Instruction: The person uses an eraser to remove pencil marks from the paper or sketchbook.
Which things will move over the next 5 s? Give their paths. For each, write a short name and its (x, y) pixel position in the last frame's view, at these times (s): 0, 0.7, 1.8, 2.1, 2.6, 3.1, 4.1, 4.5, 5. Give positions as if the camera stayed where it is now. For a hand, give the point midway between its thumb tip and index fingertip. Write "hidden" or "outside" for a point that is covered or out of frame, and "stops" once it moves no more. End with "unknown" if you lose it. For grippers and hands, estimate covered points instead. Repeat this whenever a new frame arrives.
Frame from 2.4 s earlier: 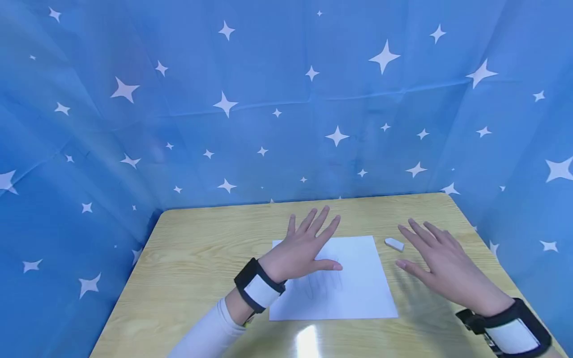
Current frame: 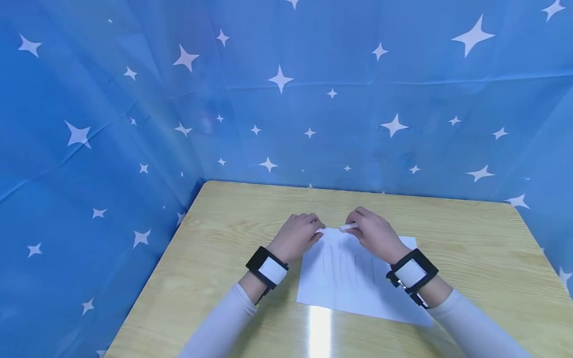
small white eraser: (347, 227) (334, 241) (338, 245) (352, 246) (362, 247) (347, 247) (360, 246) (342, 246) (329, 245)
left hand: (325, 230) (311, 252) stops
right hand: (344, 228) (331, 240) (337, 245) (348, 244) (356, 246) (343, 244) (355, 246) (343, 244) (331, 242)

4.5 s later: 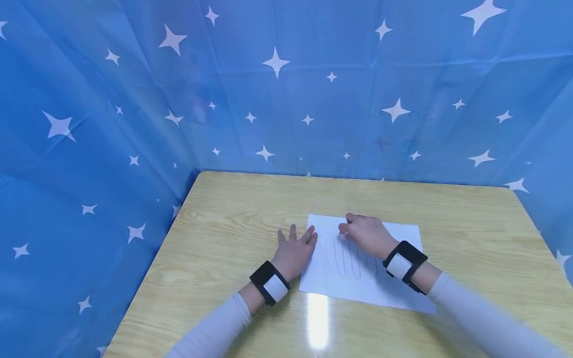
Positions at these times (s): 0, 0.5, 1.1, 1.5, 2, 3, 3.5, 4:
small white eraser: (342, 237) (328, 236) (367, 235) (346, 239) (323, 236) (344, 239) (332, 235) (377, 241)
right hand: (343, 234) (331, 232) (361, 236) (345, 237) (325, 235) (341, 238) (335, 235) (369, 240)

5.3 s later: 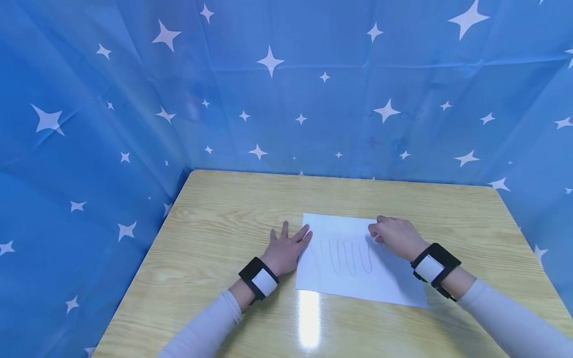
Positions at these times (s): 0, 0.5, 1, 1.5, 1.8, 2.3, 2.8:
small white eraser: (373, 238) (338, 235) (321, 232) (353, 232) (318, 238) (368, 242) (366, 239)
right hand: (365, 237) (336, 234) (324, 229) (347, 233) (322, 234) (365, 240) (360, 238)

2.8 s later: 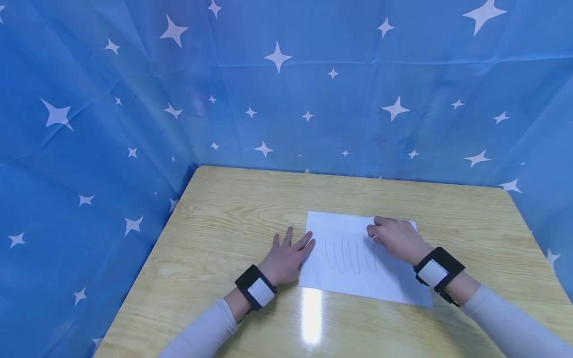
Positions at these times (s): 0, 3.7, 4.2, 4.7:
small white eraser: (372, 239) (373, 231) (382, 234) (333, 241)
left hand: (307, 250) (316, 256) (313, 256) (318, 257)
right hand: (365, 238) (366, 231) (373, 232) (335, 238)

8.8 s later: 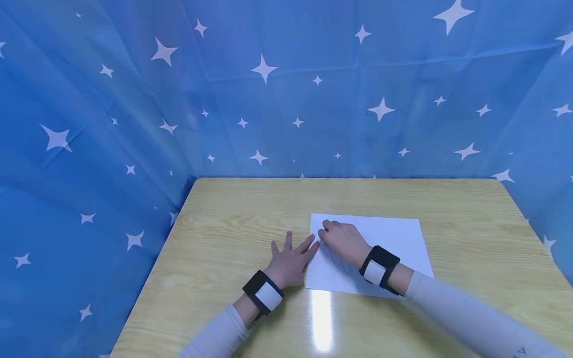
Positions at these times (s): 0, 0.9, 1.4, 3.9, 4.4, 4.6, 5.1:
small white eraser: hidden (359, 243) (325, 241) (362, 243) (380, 249) (378, 245) (372, 249)

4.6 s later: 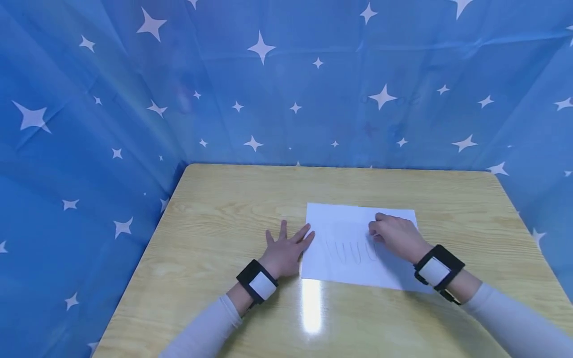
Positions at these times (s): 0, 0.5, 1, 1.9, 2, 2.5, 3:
small white eraser: (373, 237) (368, 241) (371, 241) (378, 242) (370, 242) (355, 240) (318, 239)
left hand: (306, 246) (304, 244) (306, 246) (310, 250) (312, 251) (315, 253) (318, 258)

